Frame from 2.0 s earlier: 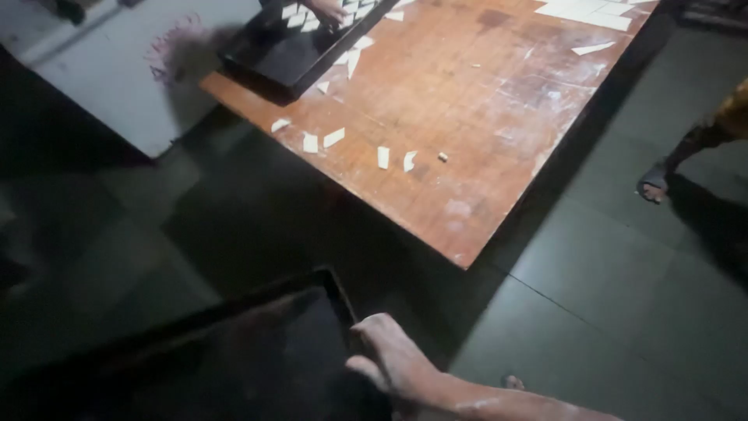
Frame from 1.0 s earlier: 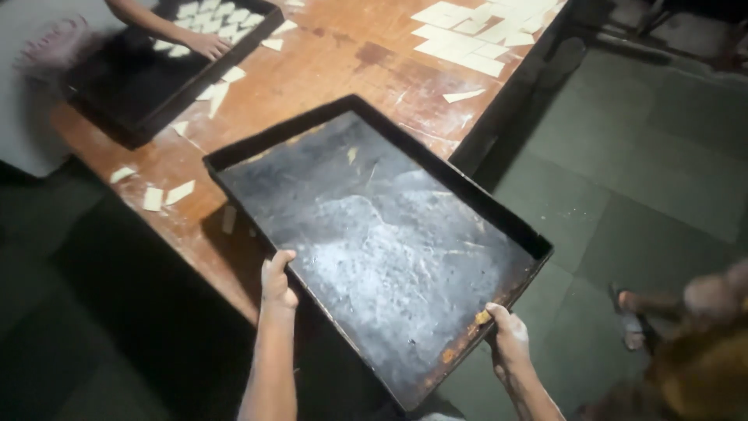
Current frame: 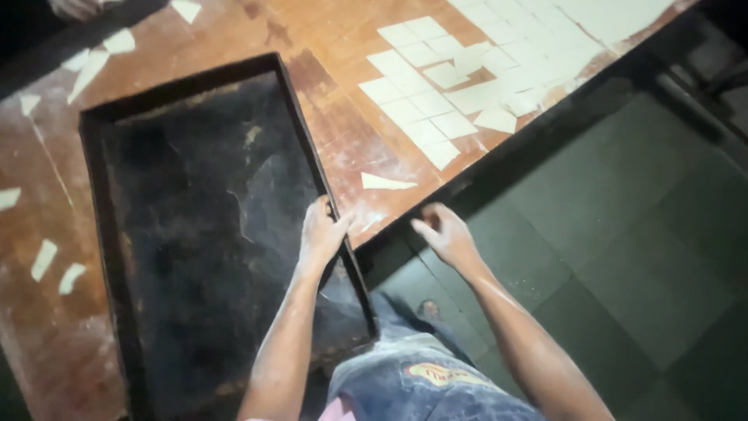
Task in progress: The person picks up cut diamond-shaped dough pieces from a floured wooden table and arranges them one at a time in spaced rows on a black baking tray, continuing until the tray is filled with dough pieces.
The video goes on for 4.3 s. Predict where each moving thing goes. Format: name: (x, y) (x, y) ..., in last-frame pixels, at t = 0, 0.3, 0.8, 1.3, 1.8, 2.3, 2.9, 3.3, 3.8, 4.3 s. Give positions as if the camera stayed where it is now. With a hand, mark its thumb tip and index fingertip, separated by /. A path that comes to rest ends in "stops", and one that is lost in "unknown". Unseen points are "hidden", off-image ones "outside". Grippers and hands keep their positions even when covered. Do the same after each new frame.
black baking tray: (222, 251) (213, 242) (220, 201) (257, 235) (291, 219) (306, 208) (294, 201) stops
long thin dough scrap: (386, 182) (371, 182) (402, 159) outside stops
diamond-shaped dough piece: hidden hidden hidden (395, 29) (391, 37) (382, 27) (365, 77) (271, 92) (170, 131) (173, 145)
left hand: (349, 216)/(326, 198) (349, 198)/(332, 194) (347, 160)/(335, 161) (367, 141)/(361, 141) (384, 118)/(370, 117) (383, 70)/(352, 71) (370, 54)/(365, 45) (264, 84)/(272, 85) (176, 132)/(166, 132) (171, 148)/(149, 142)
right hand: (415, 224)/(427, 215) (376, 183)/(391, 158) (409, 139)/(408, 137) (411, 1)/outside (386, 30)/(382, 21) (387, 13)/(396, 8) (365, 72)/(354, 69) (395, 76)/(389, 76) (396, 62)/(391, 64) (395, 33)/(393, 33)

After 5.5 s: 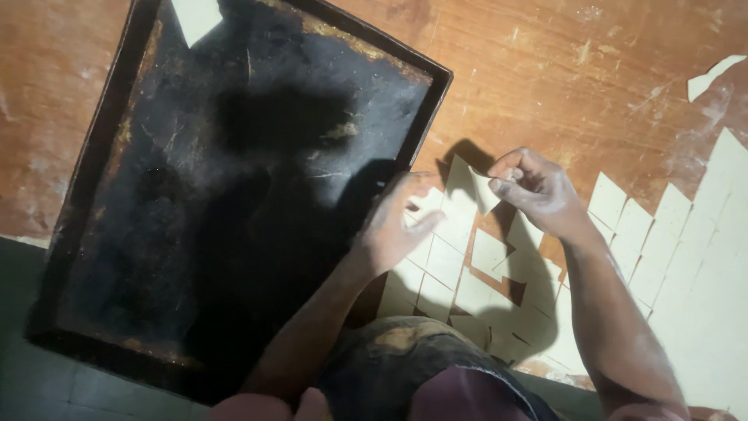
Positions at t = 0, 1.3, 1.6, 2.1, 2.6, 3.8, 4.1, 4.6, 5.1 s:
diamond-shaped dough piece: (484, 191) (252, 41) (258, 12) (244, 15) (250, 15) (252, 38) stops
diamond-shaped dough piece: (460, 182) (460, 182) (460, 182) (460, 182) (460, 182) (465, 181) (465, 183) (452, 194) (320, 80)
left hand: (439, 215)/(431, 177) (237, 33)/(232, 18) (261, 39)/outside (259, 27)/(219, 5) (267, 31)/(235, 12) (387, 195)/(382, 176) (416, 212)/(411, 192) (438, 199)/(441, 179) (301, 98)/(300, 85)
right hand: (493, 185)/(495, 177) (471, 192)/(464, 189) (468, 187)/(460, 186) (464, 187)/(458, 185) (467, 187)/(460, 185) (469, 177)/(480, 178) (464, 186)/(479, 179) (466, 201)/(463, 175) (322, 63)/(320, 47)

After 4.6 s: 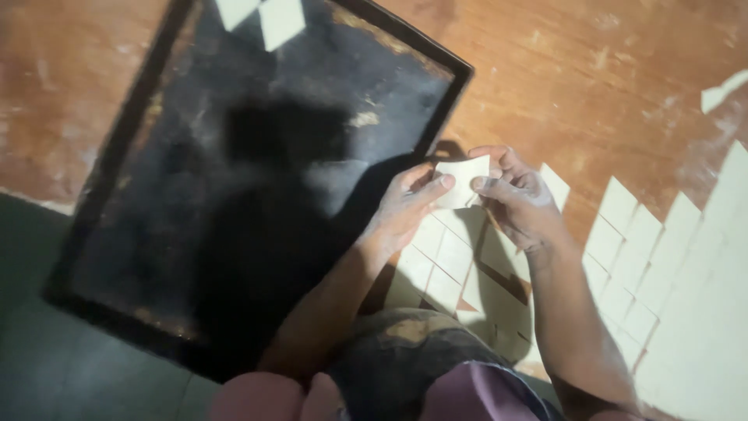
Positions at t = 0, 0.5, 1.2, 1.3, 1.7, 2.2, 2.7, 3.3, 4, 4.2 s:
diamond-shaped dough piece: (462, 182) (339, 68) (310, 27) (308, 22) (306, 43) stops
diamond-shaped dough piece: (433, 191) (433, 191) (433, 191) (433, 191) (433, 191) (424, 185) (409, 148) (346, 44) (349, 53) (349, 53)
left hand: (449, 182)/(452, 165) (322, 82)/(322, 70) (307, 53)/(295, 37) (309, 55)/(298, 41) (326, 110)/(315, 98) (337, 186)/(324, 169) (376, 162)/(374, 141) (331, 71)/(324, 58) (339, 112)/(332, 104) (346, 158)/(340, 149)
right hand: (477, 184)/(475, 160) (346, 49)/(345, 33) (318, 2)/outside (330, 4)/outside (446, 145)/(445, 134) (421, 179)/(434, 167) (399, 143)/(405, 116) (342, 24)/(339, 7) (464, 123)/(464, 118) (449, 201)/(453, 179)

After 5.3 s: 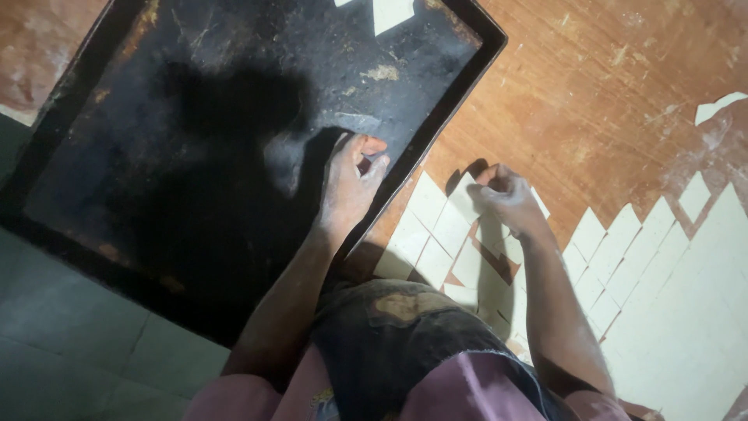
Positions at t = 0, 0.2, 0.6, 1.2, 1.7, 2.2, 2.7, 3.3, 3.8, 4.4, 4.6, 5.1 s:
diamond-shaped dough piece: (467, 196) (482, 184) (434, 85) (415, 38) (428, 37) stops
diamond-shaped dough piece: (491, 234) (491, 234) (491, 234) (491, 234) (491, 234) (480, 238) (508, 178) (437, 80) (431, 80) (440, 85) stops
diamond-shaped dough piece: (528, 212) (528, 212) (528, 212) (528, 212) (528, 212) (528, 212) (528, 212) (528, 212) (528, 212) (531, 206) (528, 206) (542, 222)
left hand: (386, 161)/(382, 145) (409, 166)/(407, 148) (416, 97)/(413, 81) (406, 64)/(396, 42) (401, 117)/(392, 95) (396, 190)/(390, 169) (413, 176)/(402, 146) (421, 89)/(418, 83) (416, 90)/(405, 76) (412, 119)/(404, 108) (417, 145)/(413, 130) (451, 184)/(446, 162)
right hand: (475, 188)/(481, 187) (494, 176)/(497, 159) (443, 62)/(442, 50) (435, 11)/(424, 3) (545, 118)/(542, 113) (493, 223)/(498, 206) (514, 182)/(518, 177) (454, 65)/(448, 49) (452, 58)/(453, 46) (550, 194)/(557, 179) (537, 211)/(548, 191) (552, 208)/(555, 206)

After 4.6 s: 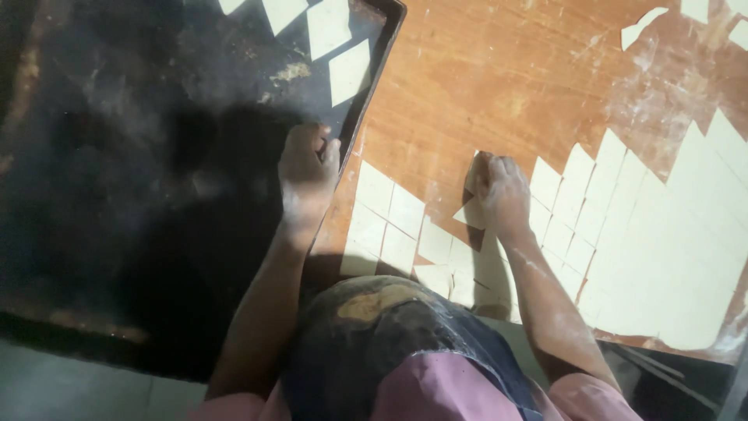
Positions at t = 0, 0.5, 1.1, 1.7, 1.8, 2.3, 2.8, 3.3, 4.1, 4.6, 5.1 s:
diamond-shaped dough piece: (477, 173) (491, 186) (473, 179) (477, 179) (465, 172) (449, 127) (462, 93) (363, 128) (547, 85) (323, 108) (292, 102)
diamond-shaped dough piece: (472, 213) (472, 213) (472, 213) (442, 182) (437, 176) (410, 148) (371, 182) (327, 183) (441, 136) (350, 192) (288, 197)
small rectangular dough scrap: hidden hidden hidden hidden hidden hidden hidden (341, 149) (453, 120) (449, 107) (449, 107)
left hand: (335, 142)/(325, 129) (377, 173)/(367, 152) (398, 193)/(390, 175) (437, 199)/(425, 156) (440, 196)/(431, 138) (412, 160)/(403, 145) (369, 200)/(356, 189) (318, 197)/(314, 151) (456, 151)/(445, 129) (355, 199)/(359, 183) (262, 195)/(264, 178)
right hand: (481, 177)/(487, 154) (489, 171)/(493, 169) (475, 180)/(483, 162) (485, 181)/(490, 172) (470, 172)/(474, 161) (467, 113)/(469, 105) (470, 87)/(478, 77) (369, 111)/(364, 89) (577, 75)/(594, 52) (326, 87)/(321, 79) (303, 77)/(294, 71)

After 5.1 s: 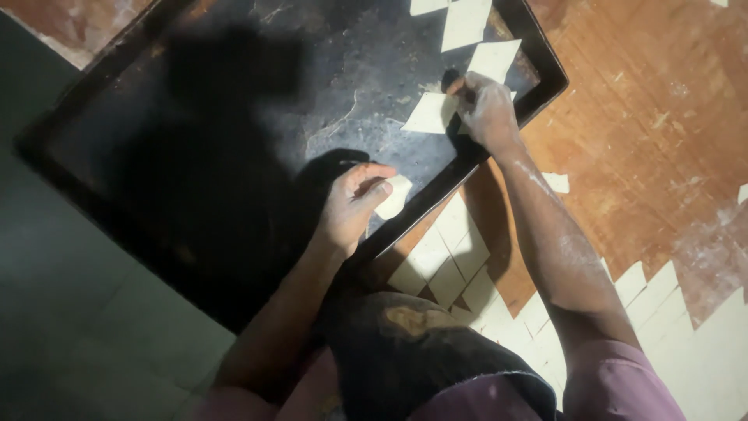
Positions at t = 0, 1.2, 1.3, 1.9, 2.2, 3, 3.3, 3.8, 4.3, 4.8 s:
diamond-shaped dough piece: (393, 196) (426, 74) (427, 75) (419, 67) stops
diamond-shaped dough piece: (470, 254) (470, 254) (470, 254) (470, 254) (470, 254) (470, 254) (461, 250) (496, 255) (433, 185) outside
left hand: (389, 188)/(394, 173) (406, 82)/(407, 65) (404, 81)/(404, 67) (392, 67)/(392, 62) (392, 68)/(391, 64) (415, 140)/(413, 141) (423, 238)/(424, 230) (452, 262)/(451, 237) (437, 180)/(444, 167) outside
right hand: (459, 99)/(454, 91) (455, 58)/(454, 51) (452, 57)/(452, 51) (449, 55)/(452, 49) (459, 54)/(457, 50) (504, 246)/(509, 233) (475, 254)/(487, 238) (512, 272)/(515, 269) (506, 225)/(509, 200) (491, 222)/(489, 212)

